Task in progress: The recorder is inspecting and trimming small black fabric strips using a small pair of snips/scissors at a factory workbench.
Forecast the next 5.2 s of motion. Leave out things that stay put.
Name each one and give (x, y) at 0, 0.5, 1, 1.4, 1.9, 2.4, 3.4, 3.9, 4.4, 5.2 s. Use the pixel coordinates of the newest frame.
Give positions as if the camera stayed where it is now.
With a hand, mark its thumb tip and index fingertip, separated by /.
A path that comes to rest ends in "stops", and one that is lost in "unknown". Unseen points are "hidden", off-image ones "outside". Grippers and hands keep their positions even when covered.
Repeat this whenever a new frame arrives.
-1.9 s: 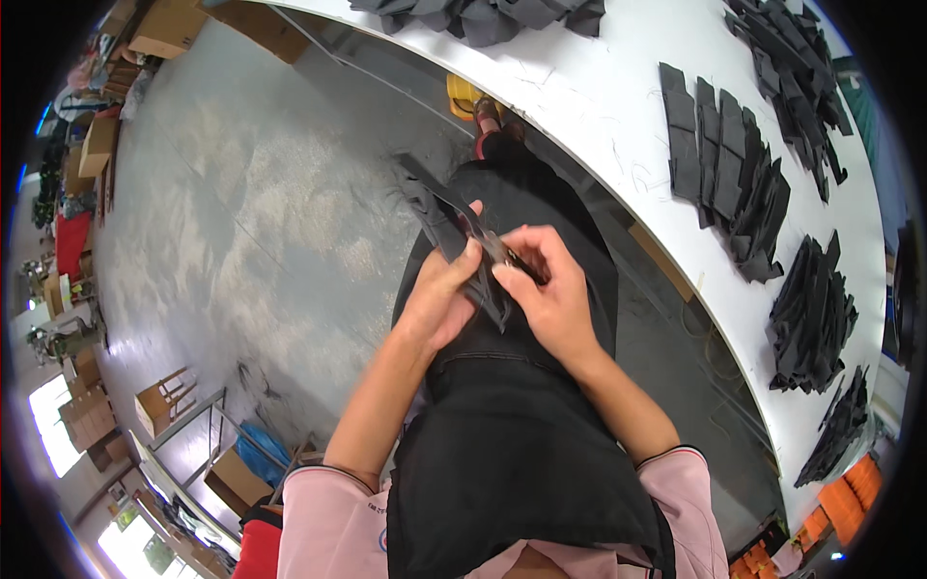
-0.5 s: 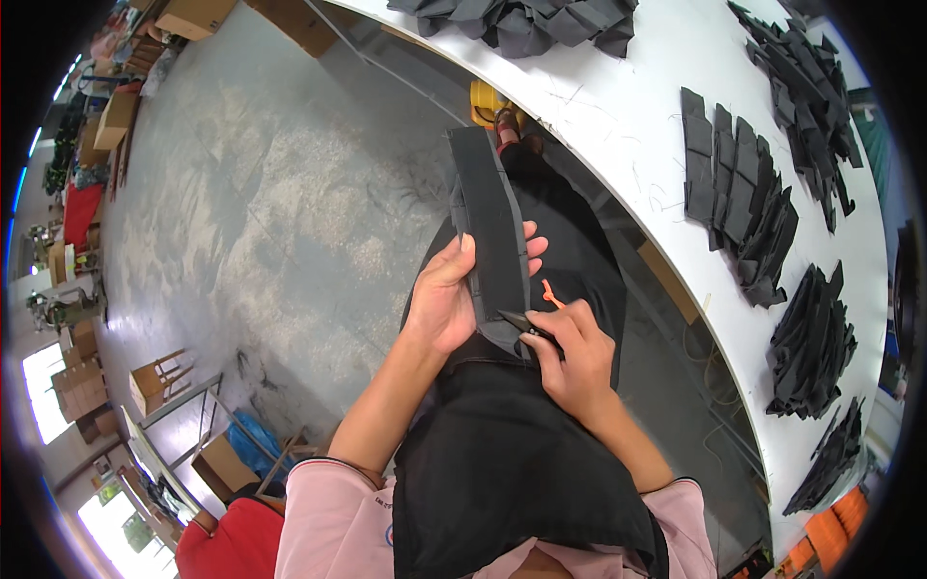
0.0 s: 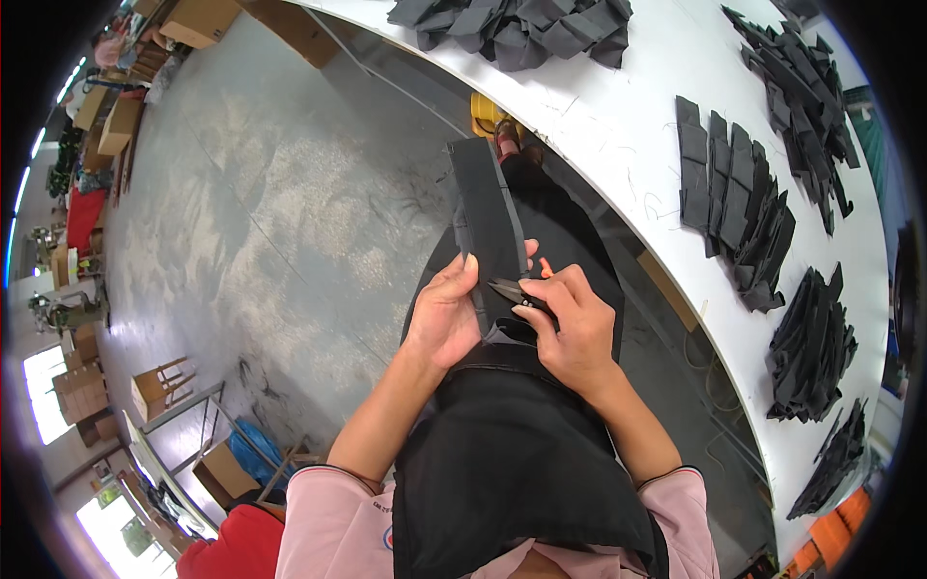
black fabric strip: (490, 234) (492, 236) (491, 242) (492, 247) (496, 259) (502, 265) (489, 273) (491, 276) stops
thread snips with orange tie: (521, 298) (527, 302) (529, 308) (536, 317) (549, 311) (550, 315) (495, 327) (491, 327) (497, 329) (500, 334)
left hand: (471, 252)/(509, 235) (476, 256)/(507, 240) (476, 268)/(499, 246) (474, 271)/(498, 253) (468, 268)/(494, 260) (471, 269)/(496, 266) (482, 284)/(491, 301) (488, 288)/(525, 294) (489, 280)/(528, 295) (496, 282)/(511, 310)
right hand: (521, 306)/(527, 282) (526, 308)/(534, 288) (526, 316)/(533, 295) (531, 321)/(539, 302) (548, 315)/(559, 296) (554, 325)/(563, 307) (494, 335)/(498, 315) (487, 336)/(492, 316) (499, 335)/(503, 319) (496, 341)/(504, 323)

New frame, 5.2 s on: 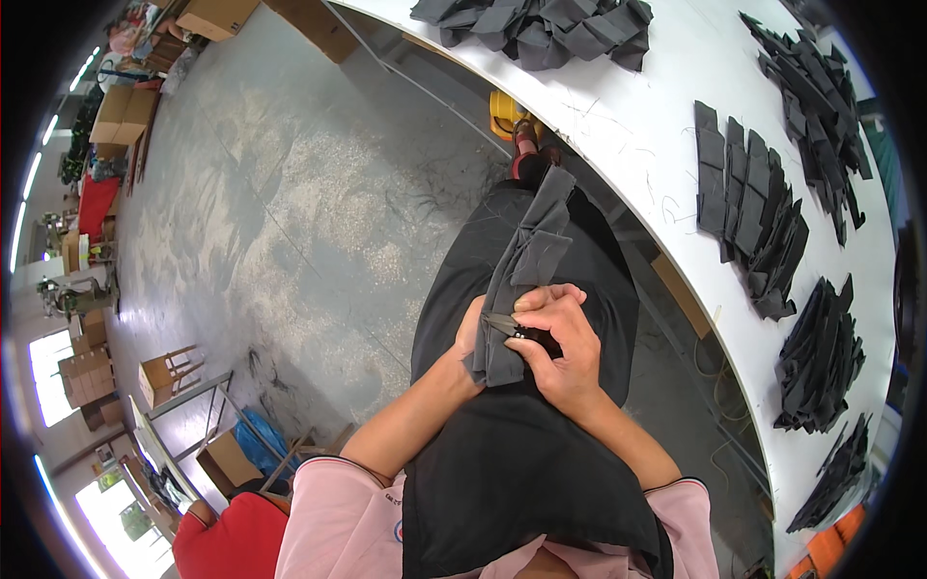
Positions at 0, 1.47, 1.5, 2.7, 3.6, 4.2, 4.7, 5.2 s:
black fabric strip: (519, 272) (525, 280) (527, 282) (549, 300) (556, 318) stops
thread snips with orange tie: (519, 330) (592, 316) (590, 309) (582, 306) (624, 268) (630, 269) (607, 274) (613, 277)
left hand: (516, 278)/(530, 307) (528, 282)/(544, 282) (529, 284)/(543, 285) (550, 306)/(559, 304) (557, 280)/(576, 265) (551, 276)/(575, 258) (549, 276)/(570, 253) (560, 286)/(579, 267)
right hand: (514, 337)/(523, 319) (574, 327)/(591, 296) (583, 317)/(596, 288) (580, 315)/(588, 291) (584, 274)/(587, 266) (635, 262)/(625, 240) (608, 283)/(610, 261) (613, 286)/(612, 270)

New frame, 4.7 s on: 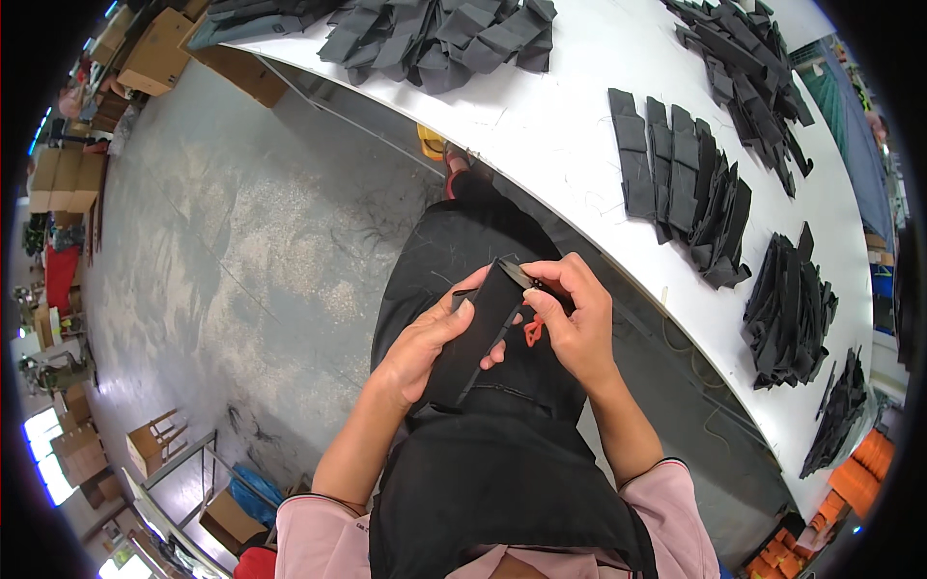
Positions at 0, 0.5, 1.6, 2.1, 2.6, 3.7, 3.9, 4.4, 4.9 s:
black fabric strip: (479, 333) (484, 336) (471, 298) (468, 299) (500, 318) (473, 313) (473, 314) (475, 315) (481, 317)
thread snips with orange tie: (530, 284) (538, 285) (540, 278) (532, 272) (563, 254) (510, 312) (518, 317) (496, 314) (510, 315)
left hand: (467, 298)/(493, 268) (481, 305)/(505, 281) (474, 333)/(490, 307) (472, 326)/(488, 306) (483, 343)/(452, 246) (487, 332)/(486, 301) (487, 334)/(484, 303) (496, 335)/(494, 302) (502, 339)/(498, 307)
right hand: (532, 292)/(531, 270) (538, 293)/(535, 278) (541, 283)/(536, 270) (535, 276)/(533, 263) (535, 274)/(534, 274) (513, 318)/(516, 300) (522, 321)/(525, 302) (504, 319)/(506, 299) (506, 323)/(511, 300)

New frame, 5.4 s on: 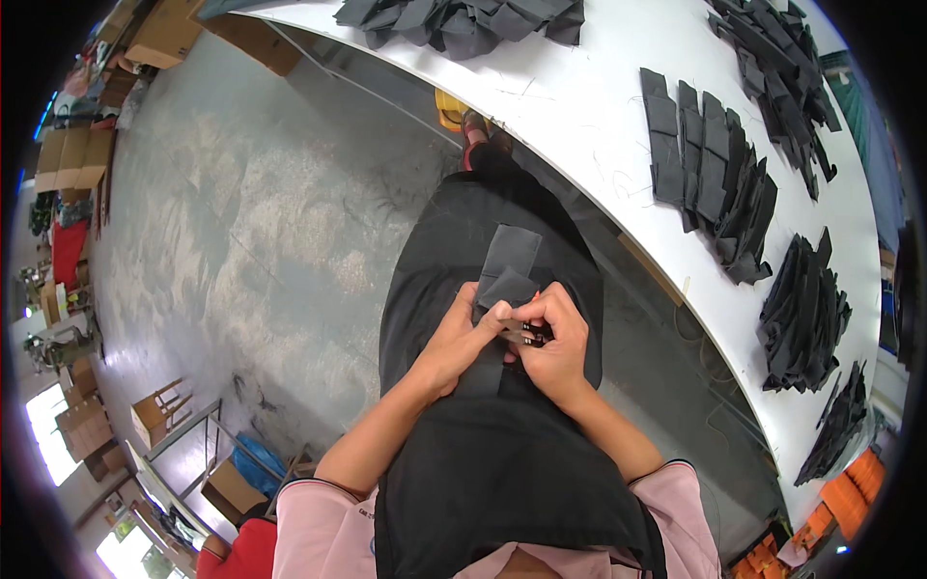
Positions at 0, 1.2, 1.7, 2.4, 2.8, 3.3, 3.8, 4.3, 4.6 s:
black fabric strip: (500, 295) (496, 291) (493, 286) (502, 294) (507, 295) (479, 283) (477, 272) (479, 290) (479, 300)
thread snips with orange tie: (524, 333) (545, 283) (545, 282) (526, 285) (528, 287) (561, 275) (516, 308) (517, 300) (499, 316)
left hand: (509, 312)/(504, 290) (498, 313)/(505, 280) (498, 309)/(505, 276) (502, 318)/(507, 271) (505, 321)/(506, 271) (486, 287)/(496, 264) (472, 274)/(490, 258) (481, 291)/(492, 283) (481, 318)/(487, 309)
right hand: (519, 322)/(520, 313) (546, 287)/(550, 264) (547, 289)/(551, 266) (540, 293)/(535, 262) (539, 295)/(532, 267) (557, 294)/(559, 272) (524, 321)/(523, 292) (525, 309)/(522, 286) (513, 325)/(507, 303)

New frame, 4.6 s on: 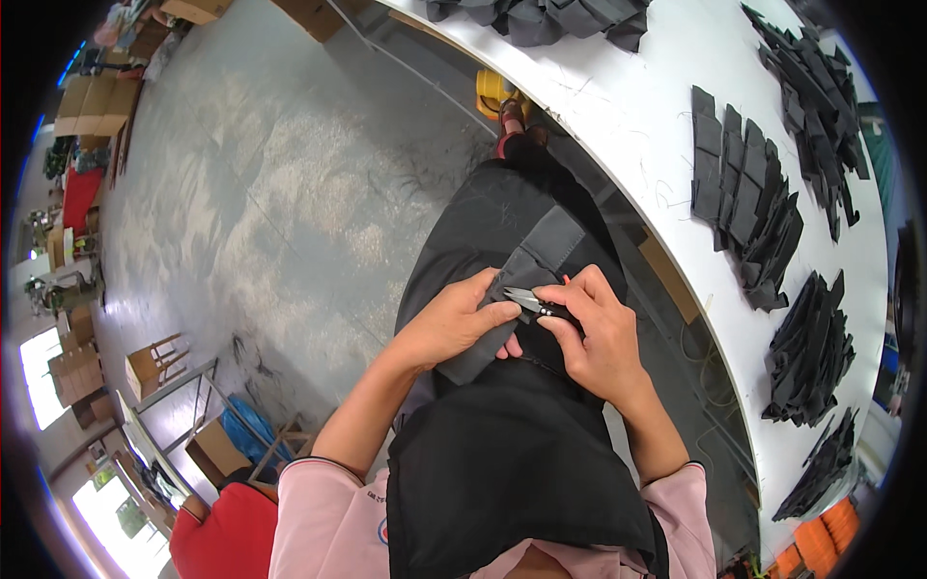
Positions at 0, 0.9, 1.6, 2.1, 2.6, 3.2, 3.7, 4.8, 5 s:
black fabric strip: (516, 287) (513, 250) (508, 215) (495, 214) (493, 215) (499, 221) hidden (465, 217) (469, 216)
thread snips with orange tie: (537, 305) (555, 284) (531, 333) (538, 331) (519, 330) (523, 331) (519, 329) (527, 325) (532, 326)
left hand: (518, 305)/(522, 296) (515, 248)/(522, 241) (499, 207)/(512, 208) (489, 200)/(503, 202) (483, 196)/(498, 198) (483, 198)/(501, 207) unknown
right hand: (549, 316)/(548, 293) (561, 296)/(560, 274) (541, 344)/(536, 320) (540, 341)/(540, 318) (525, 339)/(524, 315) (531, 343)/(528, 322) stops

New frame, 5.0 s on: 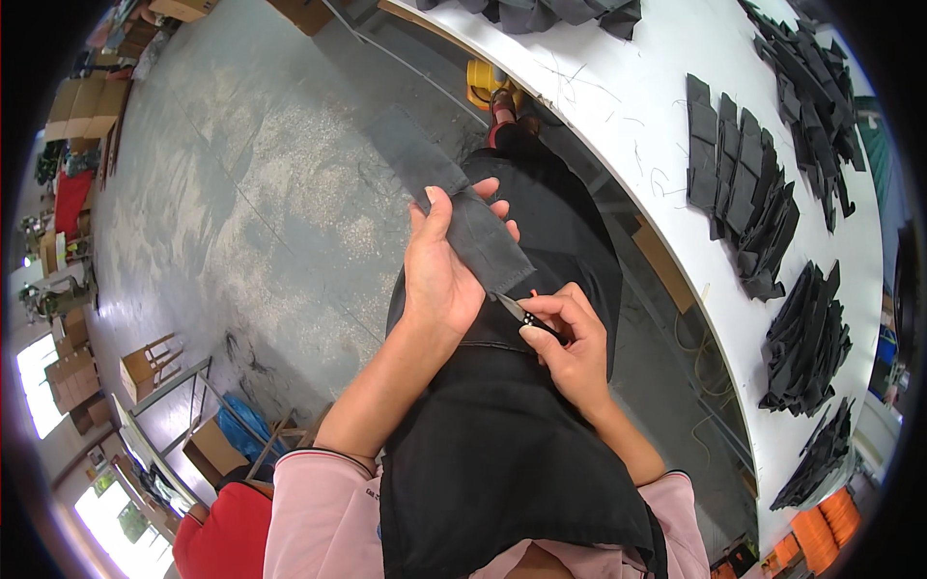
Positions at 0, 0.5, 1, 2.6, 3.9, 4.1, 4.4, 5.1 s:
black fabric strip: (459, 206) (468, 208) (473, 204) (502, 213) (526, 230) stops
thread snips with orange tie: (526, 317) (517, 343) (558, 306) (523, 343) (554, 312) (554, 315) (547, 310) (523, 308)
left hand: (426, 188)/(453, 188) (437, 186)/(469, 186) (442, 180)/(495, 179) (500, 180)/(505, 180) (528, 210)/(529, 198) (523, 209)/(523, 193) (525, 213)/(526, 198) (524, 212)/(530, 197)
right hand: (524, 331)/(525, 307) (529, 352)/(523, 330) (551, 320)/(559, 290) (515, 351)/(520, 319) (554, 325)/(562, 303) (555, 326)/(562, 302) (552, 327)/(555, 305) (530, 321)/(531, 301)

